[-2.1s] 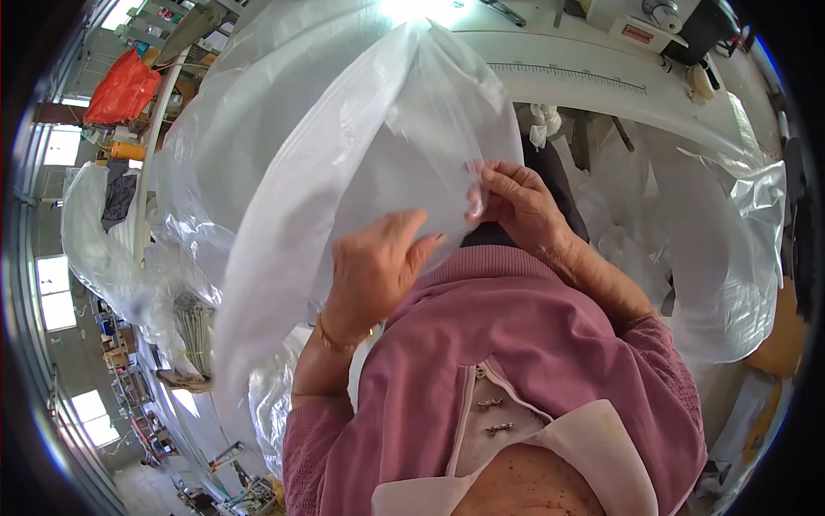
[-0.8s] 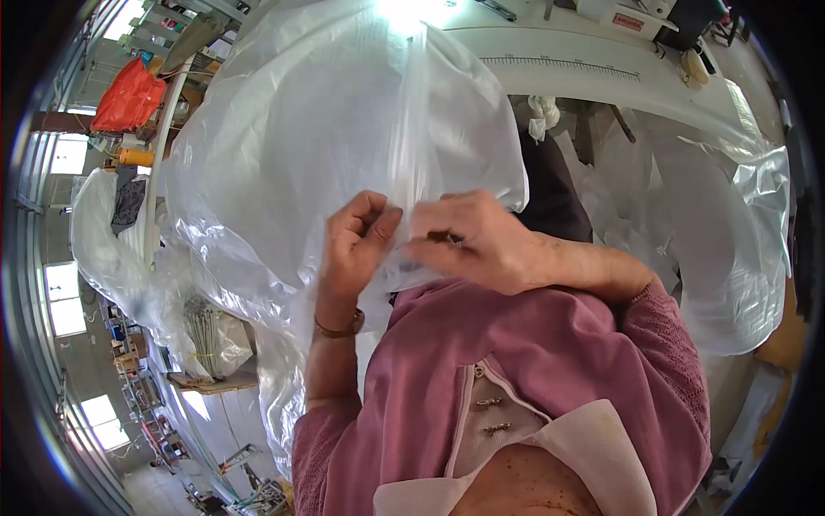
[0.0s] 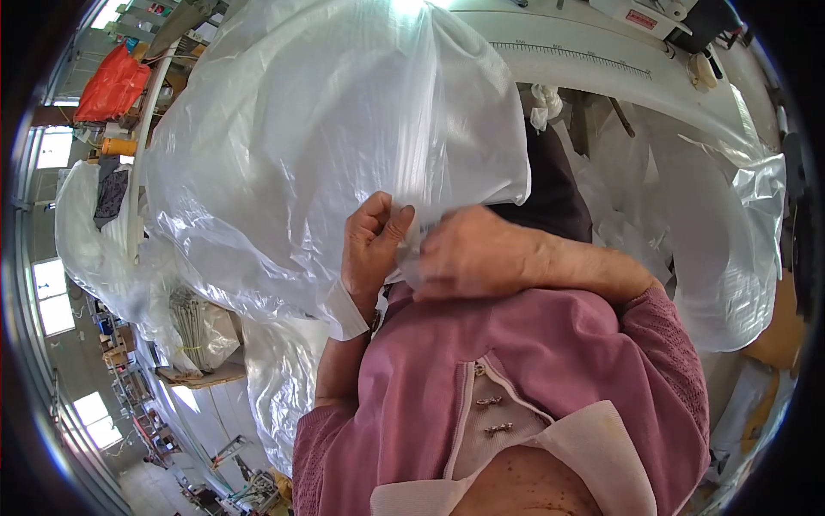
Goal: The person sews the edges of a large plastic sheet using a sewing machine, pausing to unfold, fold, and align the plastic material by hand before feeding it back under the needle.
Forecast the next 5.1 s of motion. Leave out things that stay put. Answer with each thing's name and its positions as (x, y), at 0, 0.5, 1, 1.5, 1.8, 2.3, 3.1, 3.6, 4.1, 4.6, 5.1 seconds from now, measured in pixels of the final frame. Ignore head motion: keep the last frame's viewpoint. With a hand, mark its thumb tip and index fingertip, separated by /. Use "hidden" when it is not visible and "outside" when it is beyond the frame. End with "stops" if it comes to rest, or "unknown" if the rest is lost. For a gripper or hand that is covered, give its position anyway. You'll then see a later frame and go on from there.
large translucent white plastic sheet: (329, 148) (327, 139) (309, 163) (295, 174) (304, 177) (301, 189) (301, 158) (281, 144) (274, 183) (274, 200) (276, 215)
left hand: (410, 206)/(399, 224) (383, 206)/(381, 213) (425, 214)/(421, 217) (425, 212)/(430, 206) (427, 214)/(428, 210) (405, 204)/(397, 199) (373, 204)/(371, 198) (376, 216)/(374, 216) (375, 208)/(369, 217) (367, 212)/(365, 194) (383, 207)/(369, 189)
right hand: (435, 291)/(438, 274) (410, 241)/(397, 228) (502, 197)/(506, 194) (441, 248)/(447, 240) (443, 256)/(437, 242) (444, 269)/(424, 261) (436, 151)/(442, 126) (363, 190)/(356, 188) (392, 158)/(373, 153) (382, 164)/(374, 160) (379, 162)/(378, 151)

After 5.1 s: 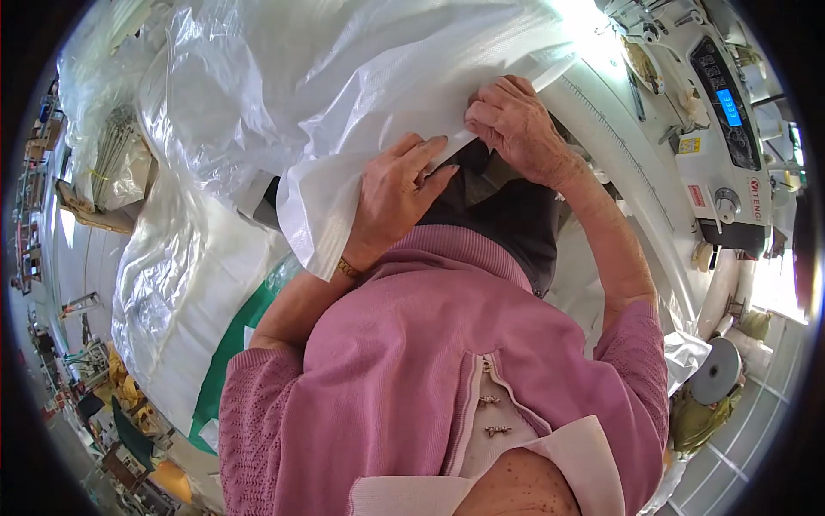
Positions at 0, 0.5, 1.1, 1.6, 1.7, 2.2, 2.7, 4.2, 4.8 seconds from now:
large translucent white plastic sheet: (329, 90) (350, 68) (378, 33) (392, 11) (399, 7) (435, 8) (444, 2) (389, 25) (407, 21)
left hand: (445, 168)/(446, 142) (451, 149)/(451, 146) (465, 163)/(468, 152) (451, 145)/(458, 141) (449, 144)/(456, 138) (472, 174)/(490, 169) (500, 157)/(496, 157) (417, 154)/(414, 111) (402, 0)/outside
right hand: (470, 128)/(478, 119) (481, 143)/(485, 134) (499, 126)/(516, 113) (535, 89)/(553, 78) (541, 84)/(557, 70) (567, 52)/(583, 38) (570, 53)/(591, 49) (545, 138)/(547, 127) (422, 116)/(419, 107)

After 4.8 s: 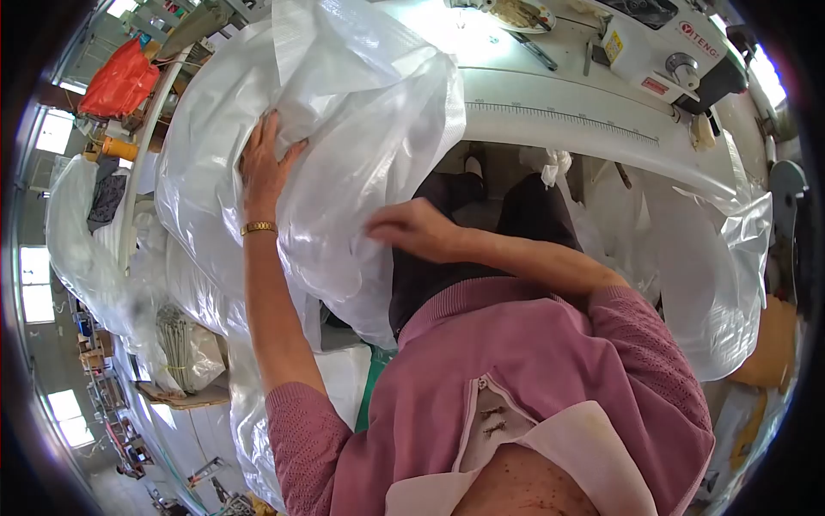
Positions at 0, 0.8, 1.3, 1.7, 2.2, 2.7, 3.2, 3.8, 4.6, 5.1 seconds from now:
large translucent white plastic sheet: (316, 161) (381, 167) (372, 170) (360, 178) (388, 163) (392, 184) (384, 190) (378, 196) (381, 218) (370, 193)
left hand: (303, 140)/(272, 111) (292, 155)/(266, 124) (295, 182)/(256, 161) (382, 86)/(365, 62) (405, 212)/(395, 204) (483, 236)/(466, 238) (489, 234)/(469, 238) (459, 249)/(459, 232) (467, 240)/(462, 237) (462, 246)/(460, 244)
right hand: (375, 232)/(371, 222) (614, 197)/(571, 180) (543, 180)/(543, 173) (439, 215)/(442, 204) (451, 261)/(426, 257) (507, 271)/(512, 274) (517, 251)/(507, 251) (489, 264)/(476, 256) (497, 288)/(496, 283) (472, 296)/(473, 284)

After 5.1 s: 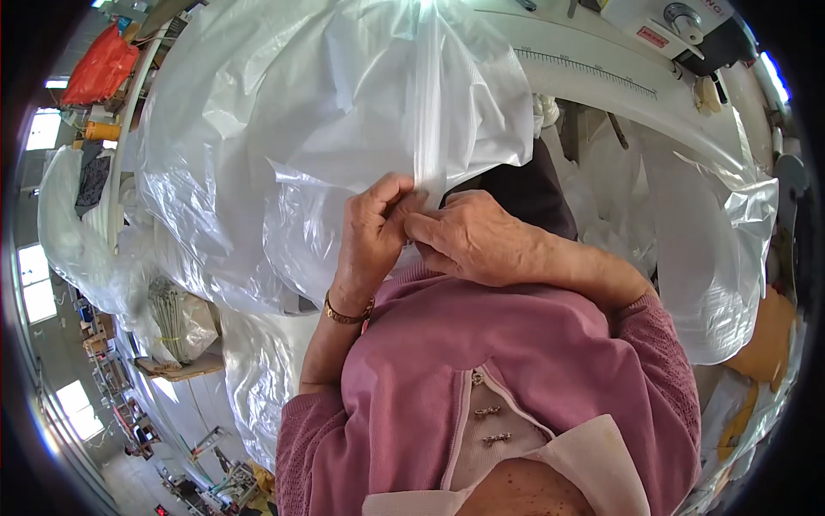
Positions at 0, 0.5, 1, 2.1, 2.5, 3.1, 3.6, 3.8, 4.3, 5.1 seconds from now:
large translucent white plastic sheet: (316, 142) (319, 126) (324, 123) (304, 160) (283, 119) (274, 137) (288, 167) (288, 173) (290, 192) (270, 174)
left hand: (419, 195)/(417, 194) (411, 184)/(414, 195) (420, 173)/(412, 182) (449, 197)/(445, 204) (361, 156)/(348, 159) (386, 201)/(382, 208) (401, 207)/(404, 214) (405, 212)/(407, 217) (410, 217)/(382, 169) (390, 203)/(389, 176)
right hand: (433, 252)/(431, 238) (427, 255)/(431, 244) (525, 135)/(529, 137) (461, 261)/(471, 250) (388, 138)/(403, 102) (380, 179)/(378, 171) (424, 190)/(407, 185) (424, 198)/(411, 191) (425, 203)/(413, 195) (412, 122)/(418, 98)

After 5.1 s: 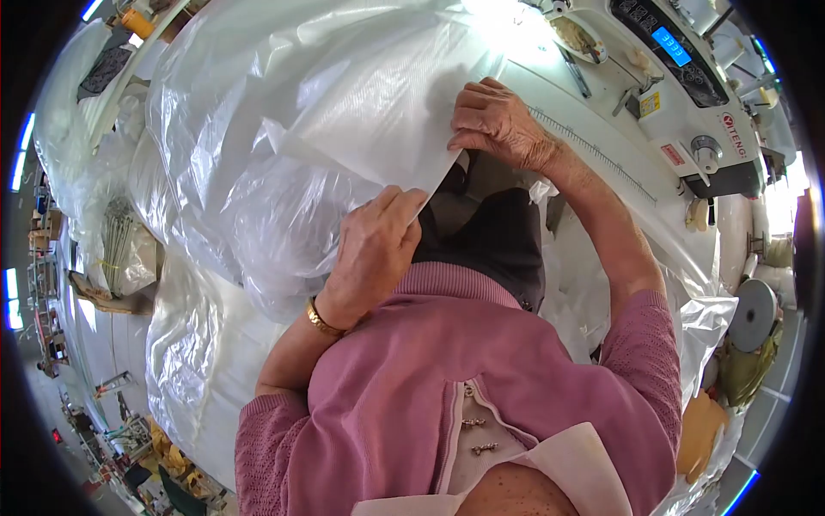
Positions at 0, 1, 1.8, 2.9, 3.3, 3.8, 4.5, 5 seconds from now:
large translucent white plastic sheet: (303, 142) (338, 85) (355, 47) (315, 46) (324, 52) (354, 33) (361, 13) (394, 23)
left hand: (409, 217)/(418, 193) (415, 226)/(434, 208) (422, 182)/(433, 178) (466, 144)/(462, 141) (451, 135)/(453, 129) (459, 133)/(464, 129) (505, 45)/(499, 45) (513, 77)/(506, 69)
right hand: (452, 152)/(466, 132) (488, 69)/(500, 47) (486, 62)/(507, 48) (374, 183)/(374, 174) (388, 198)/(392, 194) (493, 72)/(505, 60) (511, 51)/(509, 49) (517, 50)/(507, 47)

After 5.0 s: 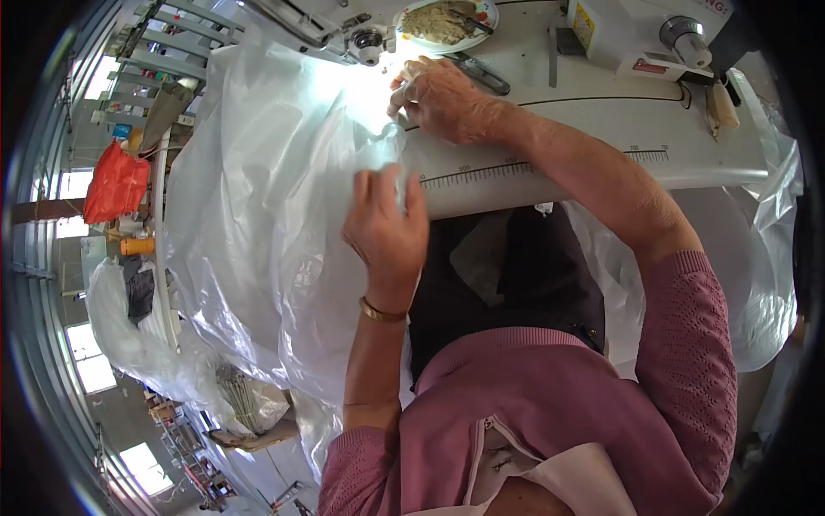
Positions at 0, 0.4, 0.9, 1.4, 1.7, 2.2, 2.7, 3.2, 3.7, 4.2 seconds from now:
large translucent white plastic sheet: (284, 219) (289, 242) (288, 243) (279, 229) (283, 216) (285, 206) (278, 214) (273, 220) (265, 212) (267, 222)
left hand: (411, 174)/(399, 172) (411, 245)/(404, 250) (430, 315)/(414, 309) (403, 162)/(398, 155) (398, 137)/(395, 129) (390, 119)/(366, 93) (390, 113)/(340, 83) (386, 128)/(345, 93) (386, 115)/(345, 83) (379, 106)/(338, 72)
right hand: (409, 107)/(399, 111) (404, 116)/(400, 113) (407, 103)/(397, 106) (418, 109)/(402, 111) (417, 111)/(413, 107) (415, 111)/(415, 103) (396, 65)/(407, 49) (401, 56)/(407, 51) (401, 61)/(407, 49) (485, 101)/(494, 81)

